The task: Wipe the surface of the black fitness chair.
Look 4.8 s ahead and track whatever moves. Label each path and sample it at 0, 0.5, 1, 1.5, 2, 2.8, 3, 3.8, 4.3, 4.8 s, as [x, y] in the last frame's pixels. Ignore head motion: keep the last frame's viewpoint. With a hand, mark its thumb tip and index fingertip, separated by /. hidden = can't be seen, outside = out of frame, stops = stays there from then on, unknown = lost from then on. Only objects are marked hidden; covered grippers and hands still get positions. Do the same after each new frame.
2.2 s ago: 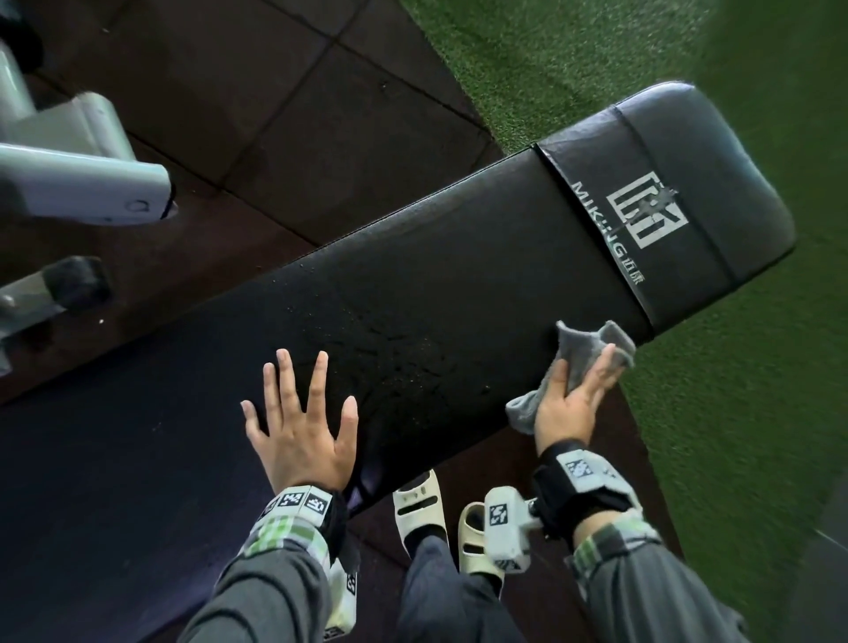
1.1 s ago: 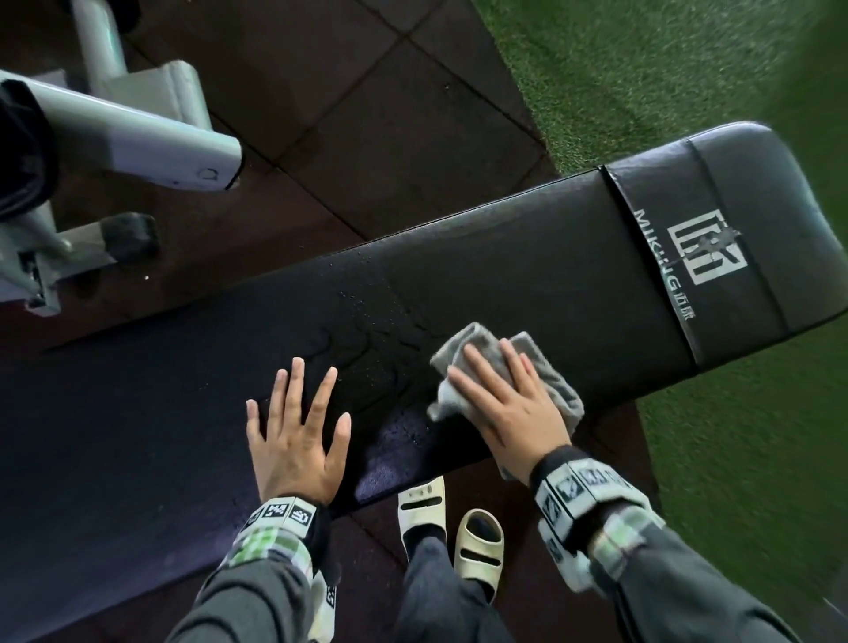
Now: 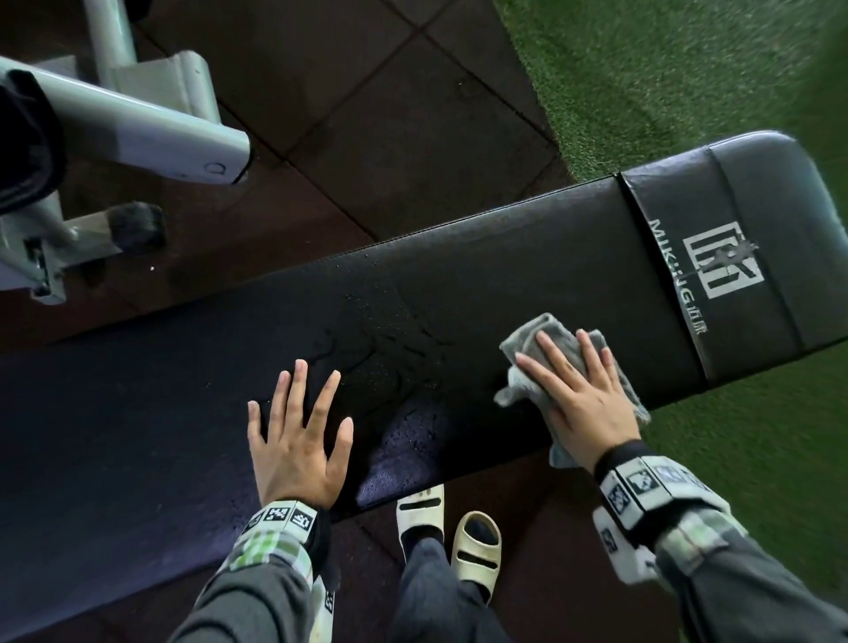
grey cleaning cloth: [567, 378] [539, 426] [525, 374] [444, 447] [447, 379] [420, 409] [465, 452] [381, 342] [435, 338] [415, 287]
left hand: [345, 421]/[331, 375] [344, 423]/[332, 375] [286, 431]/[269, 390] stops
right hand: [538, 397]/[520, 351] [528, 464]/[485, 423] [501, 396]/[499, 338] [448, 481]/[400, 456] [433, 411]/[404, 366] [414, 447]/[374, 416] [472, 486]/[417, 465] [355, 378]/[331, 351] [407, 372]/[384, 336] [389, 299]/[360, 263]

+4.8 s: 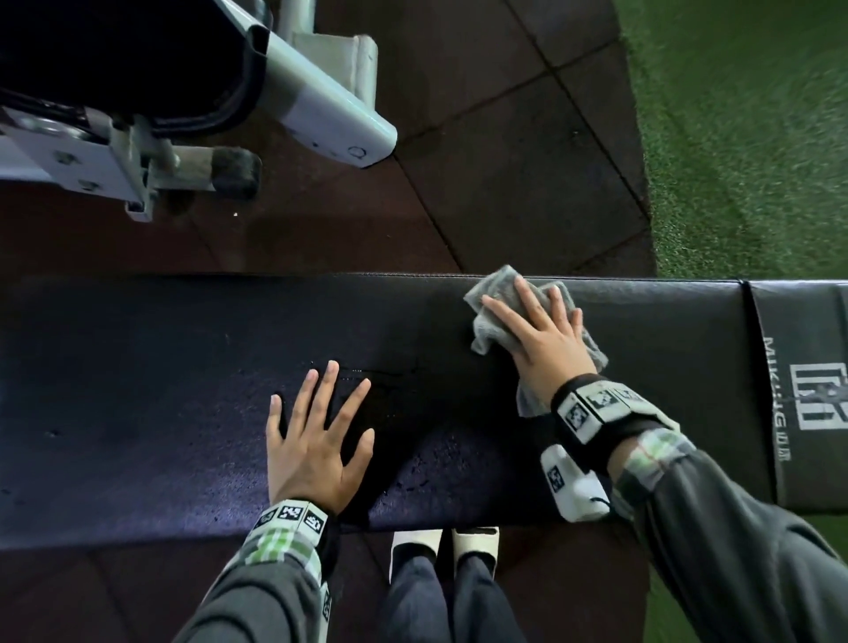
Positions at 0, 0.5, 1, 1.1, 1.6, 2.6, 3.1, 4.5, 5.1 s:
grey cleaning cloth: [533, 331] [471, 338] [529, 309] [497, 309] [536, 307] [512, 306] [502, 315] [474, 350] [456, 379]
left hand: [368, 433]/[362, 384] [367, 431]/[361, 384] [361, 400]/[342, 352] [362, 401]/[342, 353] [362, 401]/[344, 355] [363, 401]/[346, 356] [314, 413]/[287, 375] stops
right hand: [501, 334]/[487, 292] [442, 350]/[412, 313] [496, 291]/[498, 261] [460, 291]/[459, 263] [508, 285]/[509, 258] [474, 288]/[475, 265] [485, 325]/[472, 274] [472, 386]/[424, 351] [473, 432]/[402, 389]

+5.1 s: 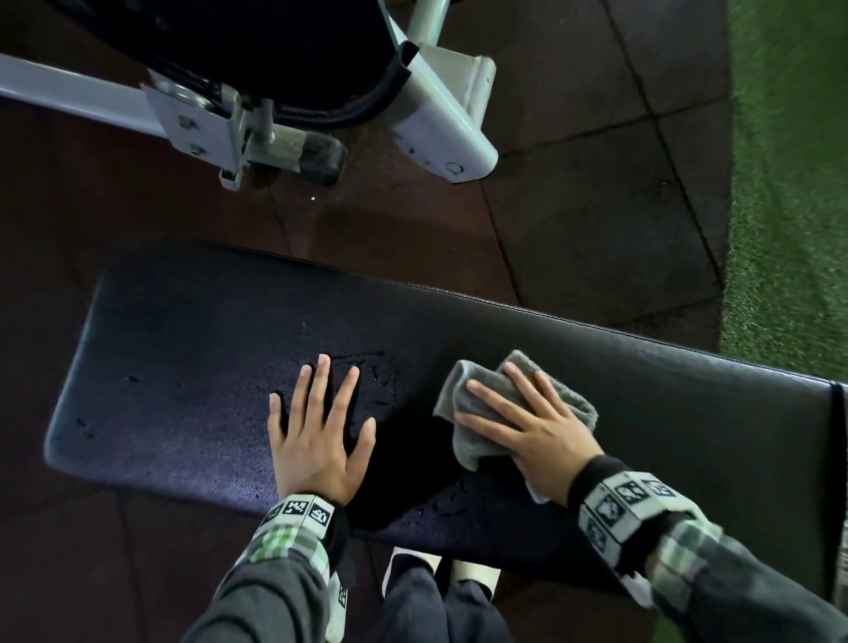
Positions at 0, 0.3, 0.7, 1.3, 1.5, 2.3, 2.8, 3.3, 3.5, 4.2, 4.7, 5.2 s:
grey cleaning cloth: [511, 415] [537, 370] [472, 489] [483, 462] [501, 519] [525, 538] [457, 521] [473, 525] [441, 517] [475, 495] [430, 452] [444, 509]
left hand: [366, 419]/[349, 371] [365, 422]/[350, 372] [334, 454]/[320, 406] [335, 453]/[321, 405] [335, 452]/[321, 405] [336, 455]/[323, 406] [337, 455]/[324, 404] [337, 455]/[321, 401] [337, 458]/[320, 403] [279, 449]/[289, 397] stops
right hand: [516, 472]/[457, 414] [520, 393]/[487, 351] [465, 539]/[417, 512] [457, 504]/[426, 464] [472, 572]/[443, 528] [498, 584]/[466, 554] [424, 566]/[398, 507] [440, 565]/[408, 514] [411, 560]/[381, 508] [439, 491]/[445, 443] [394, 449]/[394, 402] [416, 517]/[400, 466]

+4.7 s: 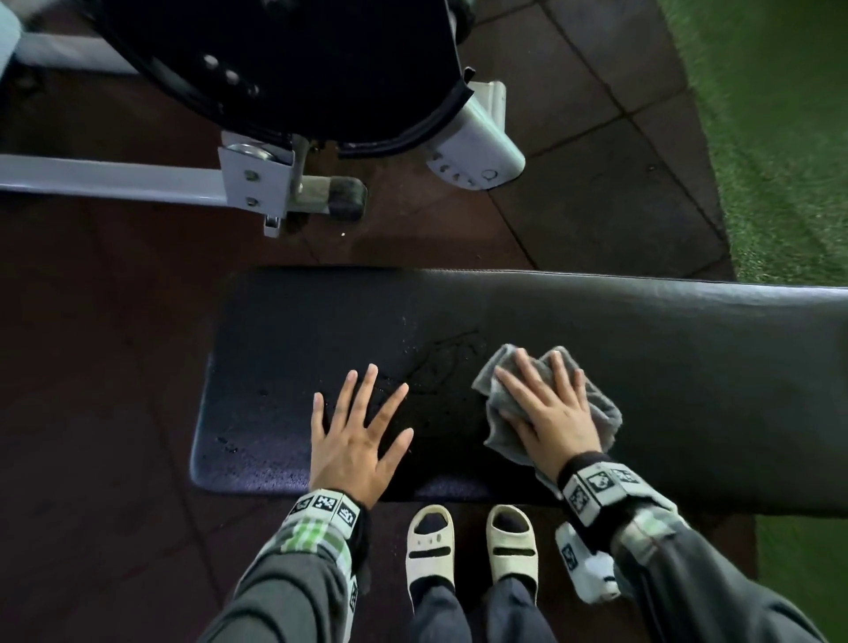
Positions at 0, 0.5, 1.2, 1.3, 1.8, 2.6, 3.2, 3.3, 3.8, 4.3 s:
grey cleaning cloth: [543, 408] [571, 455] [566, 441] [541, 420] [581, 478] [495, 458] [484, 441] [487, 440] [461, 421] [514, 408]
left hand: [407, 432]/[403, 387] [407, 432]/[403, 386] [407, 430]/[402, 385] [407, 430]/[402, 385] [408, 430]/[402, 385] [406, 430]/[400, 387] [401, 424]/[398, 383] [392, 410]/[388, 369] [374, 391]/[377, 350] [375, 391]/[376, 351]
right hand: [508, 414]/[498, 372] [543, 471]/[519, 426] [537, 451]/[514, 408] [510, 427]/[493, 386] [564, 513]/[526, 473] [449, 501]/[443, 443] [444, 463]/[436, 414] [455, 468]/[444, 417] [465, 470]/[409, 400] [482, 450]/[463, 381]

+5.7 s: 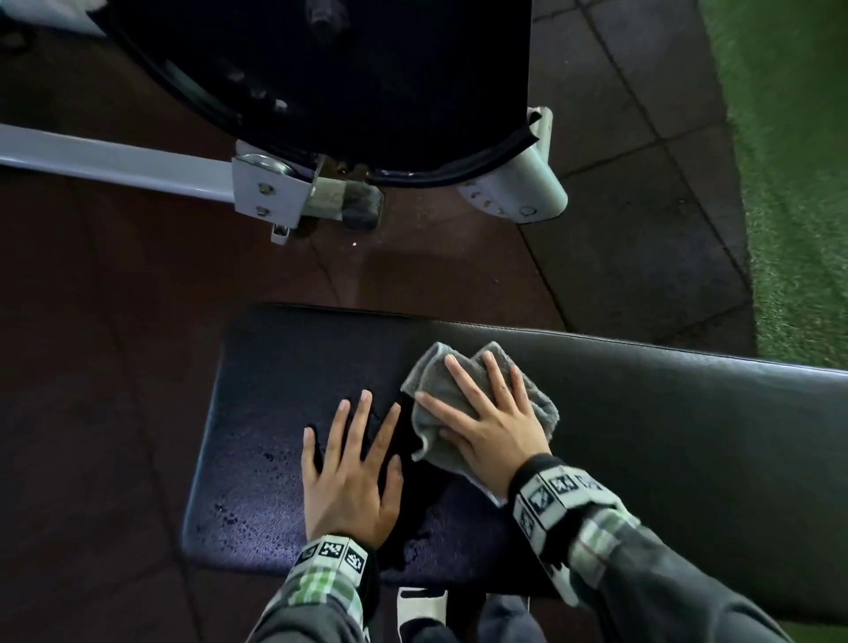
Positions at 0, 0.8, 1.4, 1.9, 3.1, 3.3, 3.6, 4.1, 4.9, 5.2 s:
grey cleaning cloth: [476, 411] [477, 368] [482, 367] [599, 368] [499, 353] [544, 358] [436, 345] [489, 360] [445, 343] [418, 387]
left hand: [395, 462]/[394, 409] [395, 461]/[393, 409] [396, 462]/[393, 412] [394, 464]/[392, 412] [312, 454]/[289, 409] stops
right hand: [442, 430]/[421, 391] [448, 385]/[425, 349] [443, 384]/[425, 347] [574, 343]/[571, 318] [475, 347]/[445, 319] [521, 349]/[495, 320] [399, 344]/[380, 317] [469, 395]/[430, 359] [418, 367]/[387, 333] [408, 435]/[367, 393]

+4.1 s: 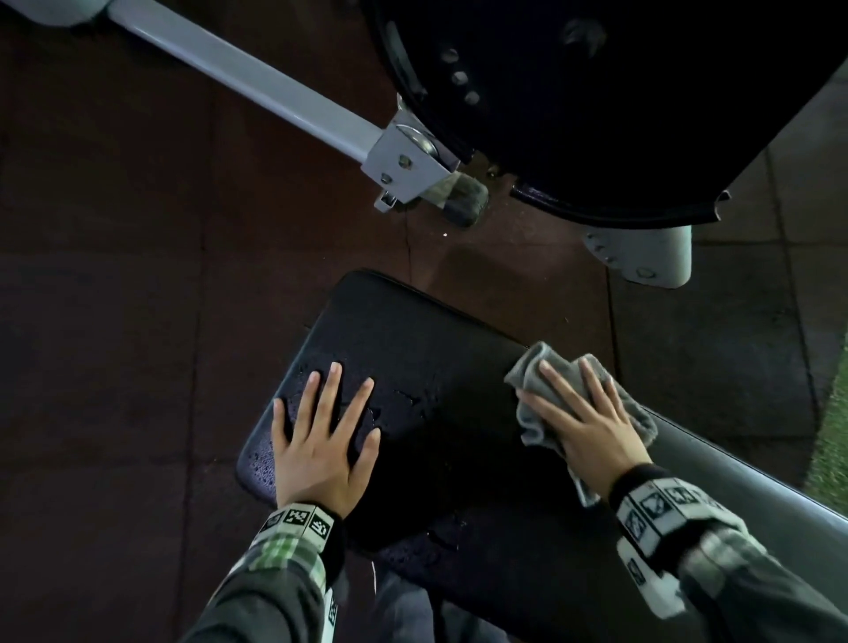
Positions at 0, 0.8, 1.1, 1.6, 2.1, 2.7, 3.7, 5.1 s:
grey cleaning cloth: [578, 410] [540, 377] [496, 407] [523, 390] [541, 465] [527, 485] [485, 469] [458, 480]
left hand: [375, 431]/[365, 383] [373, 431]/[365, 382] [374, 430]/[365, 381] [339, 438]/[329, 394] [338, 440]/[328, 394] [338, 440]/[328, 396] [322, 450]/[318, 406] [319, 454]/[315, 407]
right hand: [542, 434]/[519, 386] [506, 389]/[485, 345] [470, 448]/[446, 394] [486, 401]/[476, 358] [524, 490]/[486, 447] [510, 518]/[470, 476] [451, 496]/[432, 444] [429, 514]/[399, 469]

